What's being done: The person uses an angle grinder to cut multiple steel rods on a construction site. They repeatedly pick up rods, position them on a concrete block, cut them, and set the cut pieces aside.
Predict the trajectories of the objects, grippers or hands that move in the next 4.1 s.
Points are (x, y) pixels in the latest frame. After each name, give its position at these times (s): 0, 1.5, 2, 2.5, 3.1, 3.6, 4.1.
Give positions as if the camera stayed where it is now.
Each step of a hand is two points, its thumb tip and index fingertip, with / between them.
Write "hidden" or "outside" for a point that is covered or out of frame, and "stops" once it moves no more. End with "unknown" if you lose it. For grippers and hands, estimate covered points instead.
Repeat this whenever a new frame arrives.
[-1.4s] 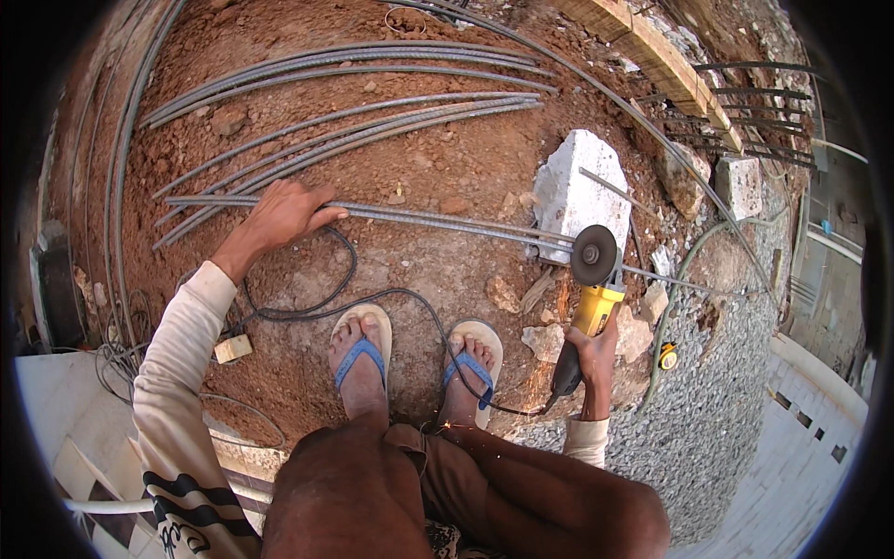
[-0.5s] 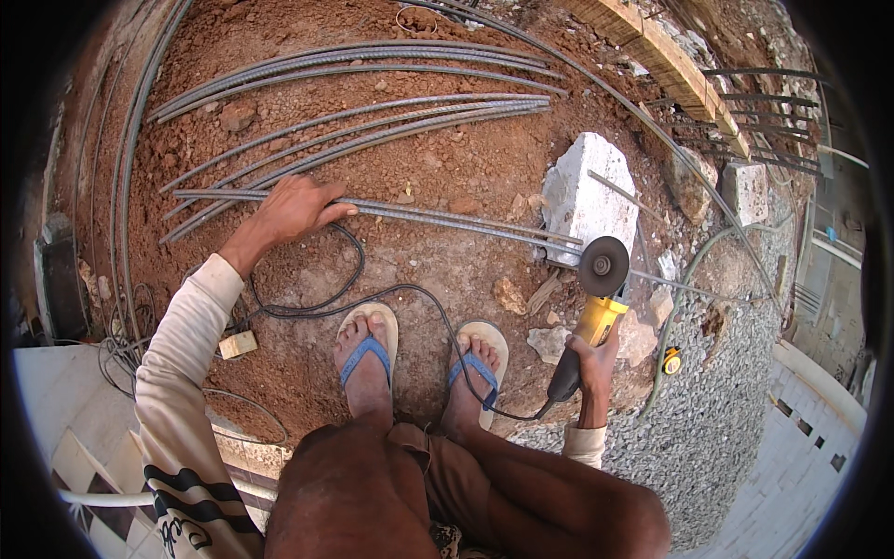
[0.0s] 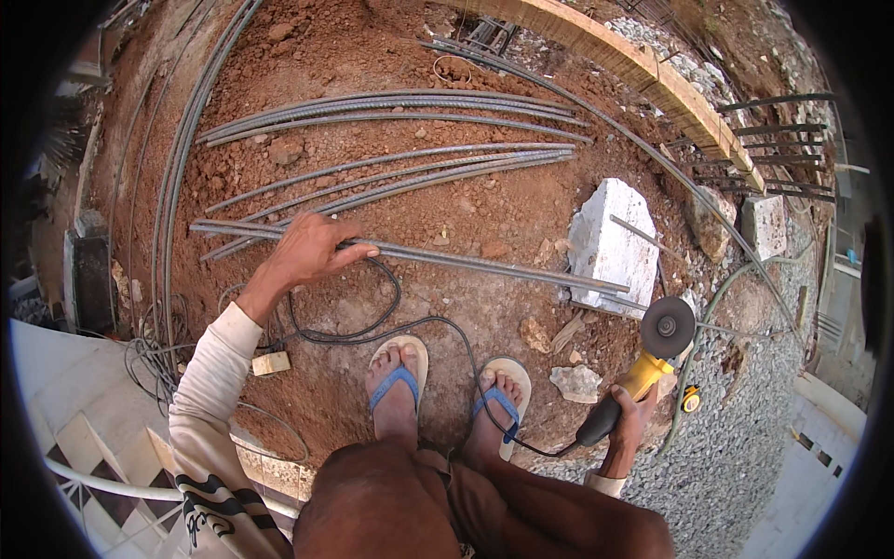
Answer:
yellow angle grinder: (644, 372) (654, 423) (642, 463) (647, 466) (658, 441) (666, 418) (661, 415)
long steel rod: (698, 324) (698, 324) (698, 324) (709, 315) (597, 292) (540, 270) (527, 269)
short steel rod: (416, 252) (624, 206) (691, 294) (683, 304) (472, 257) (462, 246) (452, 242)
short steel rod: (416, 257) (390, 153) stops
left hand: (369, 253)/(347, 243) (553, 212)/(552, 196) (686, 297)/(678, 291) (687, 310)/(678, 305) (451, 260)/(451, 248) (502, 265)/(496, 254) (506, 268)/(497, 257)
right hand: (616, 388)/(637, 367) (626, 429)/(641, 418) (621, 463)/(632, 457) (625, 465)/(633, 460) (635, 445)/(644, 437) (643, 423)/(638, 416) (636, 422)/(630, 416)

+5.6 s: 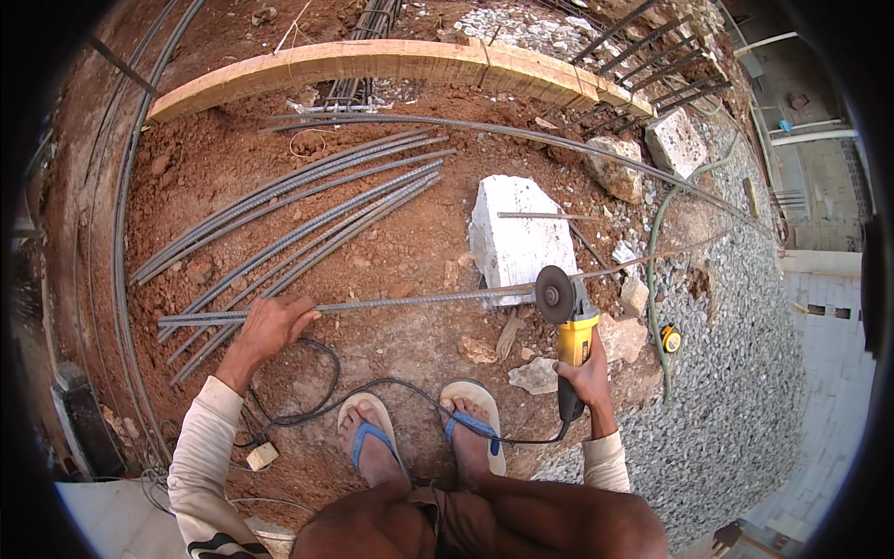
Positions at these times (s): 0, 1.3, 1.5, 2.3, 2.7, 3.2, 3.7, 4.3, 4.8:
long steel rod: (478, 295) (469, 295) (468, 295) (460, 293) (461, 292) (461, 292) (457, 292) (443, 300) (439, 298)
short steel rod: (352, 305) (348, 305) (347, 306) (343, 301) (341, 264) (312, 287) stops
left hand: (315, 317)/(310, 307) (316, 316)/(306, 309) (317, 317)/(308, 308) (306, 312)/(299, 302) (289, 297)/(285, 287) (280, 302)/(279, 283) (423, 307)/(416, 292) (407, 313)/(405, 293) (422, 310)/(415, 298)

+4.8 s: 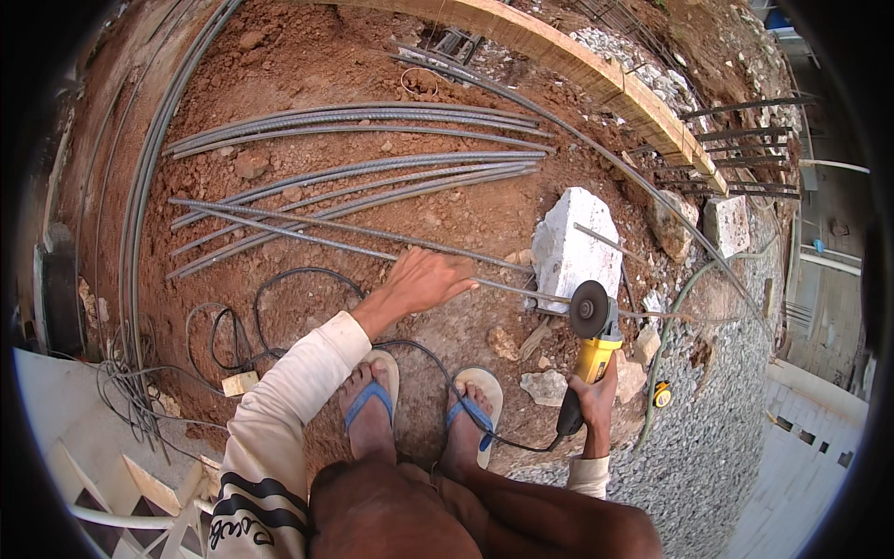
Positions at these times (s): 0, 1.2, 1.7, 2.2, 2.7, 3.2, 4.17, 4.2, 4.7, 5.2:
yellow angle grinder: (592, 358) (597, 353) (599, 359) (601, 355) (603, 344) (599, 358) (604, 350) (605, 349) (597, 363) (602, 342)
long steel rod: (482, 281) (493, 279) (498, 278) stops

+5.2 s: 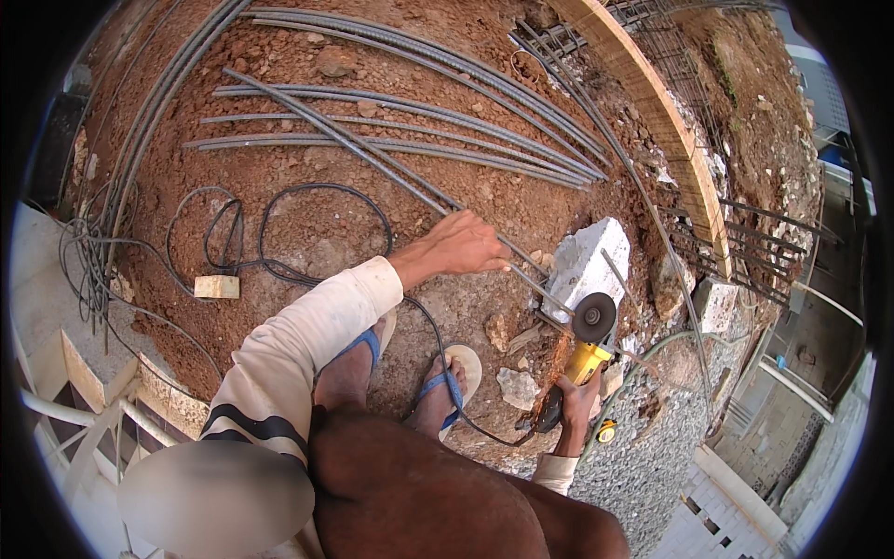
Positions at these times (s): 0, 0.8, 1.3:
yellow angle grinder: (584, 362) (579, 370) (572, 376)
right hand: (559, 376)/(581, 355) (553, 384)/(574, 366) (549, 390)/(570, 370)

